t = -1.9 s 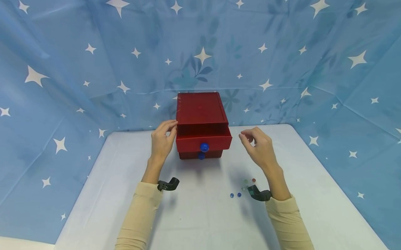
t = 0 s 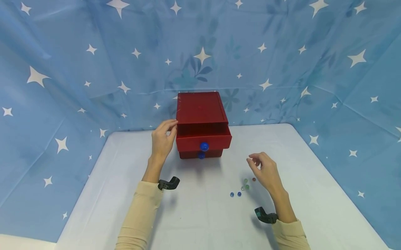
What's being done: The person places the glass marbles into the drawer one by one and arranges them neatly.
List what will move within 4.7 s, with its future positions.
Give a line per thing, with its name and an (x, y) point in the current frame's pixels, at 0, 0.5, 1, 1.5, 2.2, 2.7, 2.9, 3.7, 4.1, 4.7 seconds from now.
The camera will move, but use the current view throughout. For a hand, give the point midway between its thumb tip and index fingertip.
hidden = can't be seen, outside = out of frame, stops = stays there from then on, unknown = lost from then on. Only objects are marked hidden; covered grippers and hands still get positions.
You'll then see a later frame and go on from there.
green glass marble: (246, 181) (246, 181) (246, 181) (246, 181) (246, 181) (245, 180) (245, 180) (246, 176) (247, 173) (248, 164)
right hand: (252, 159) (253, 167) (252, 172) (250, 177) (249, 180) (248, 182) (248, 183) (250, 178) (252, 174) (252, 165)

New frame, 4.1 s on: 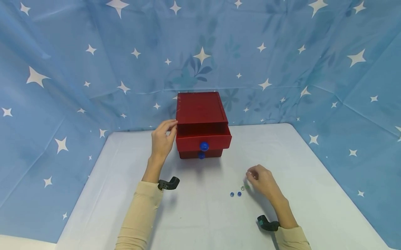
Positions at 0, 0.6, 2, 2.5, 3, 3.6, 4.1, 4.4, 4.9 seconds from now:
green glass marble: (247, 173) (248, 164) (243, 141) (238, 133) (230, 128) (227, 128) hidden hidden hidden
right hand: (252, 174) (252, 165) (247, 143) (241, 135) (234, 131) (231, 131) (230, 132) (231, 131) (235, 132)

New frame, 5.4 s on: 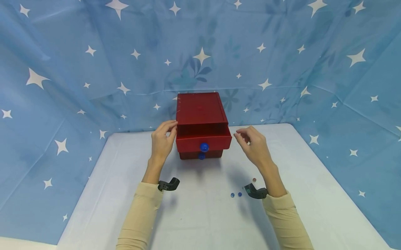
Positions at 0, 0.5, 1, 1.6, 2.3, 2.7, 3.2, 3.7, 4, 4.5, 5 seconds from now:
right hand: (239, 135) (242, 140) (243, 144) (244, 151) (246, 159) (247, 164) (249, 171) (250, 178) (249, 182) (250, 187) (250, 188)

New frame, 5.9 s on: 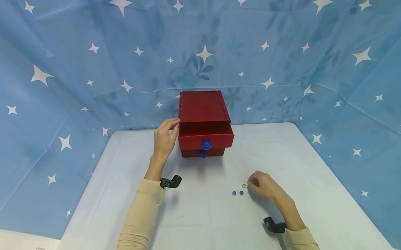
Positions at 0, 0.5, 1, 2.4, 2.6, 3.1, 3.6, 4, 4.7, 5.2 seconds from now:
green glass marble: (249, 182) (249, 177) (249, 173) (249, 159) (250, 157) (249, 152) (246, 147) (243, 142) (236, 131) (230, 128)
right hand: (252, 184) (252, 179) (252, 175) (252, 161) (253, 159) (253, 154) (249, 149) (246, 144) (239, 134) (233, 129)

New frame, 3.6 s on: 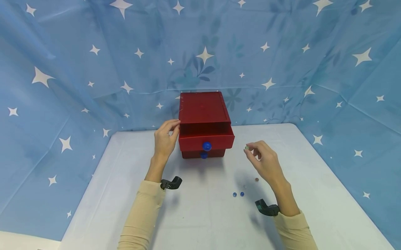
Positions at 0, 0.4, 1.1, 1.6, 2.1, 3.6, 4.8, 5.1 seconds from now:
green glass marble: (246, 148) (244, 143) (236, 132) (230, 129) hidden hidden hidden hidden
right hand: (250, 150) (247, 145) (239, 135) (233, 130) (231, 131) (247, 135) (257, 151) (259, 156)

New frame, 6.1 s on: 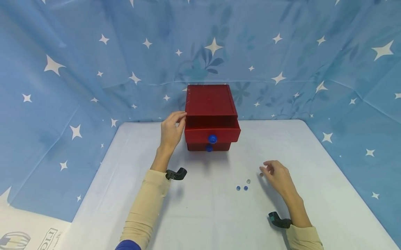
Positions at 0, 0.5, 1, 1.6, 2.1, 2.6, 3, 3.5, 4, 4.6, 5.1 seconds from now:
red glass marble: (261, 174) (261, 174) (261, 174) (261, 174) (261, 170) (259, 163) (259, 159) (259, 153) (256, 146) (250, 137) (245, 129)
right hand: (266, 167) (264, 172) (264, 176) (264, 176) (265, 172) (263, 164) (262, 160) (262, 155) (259, 148) (254, 140) (249, 133)

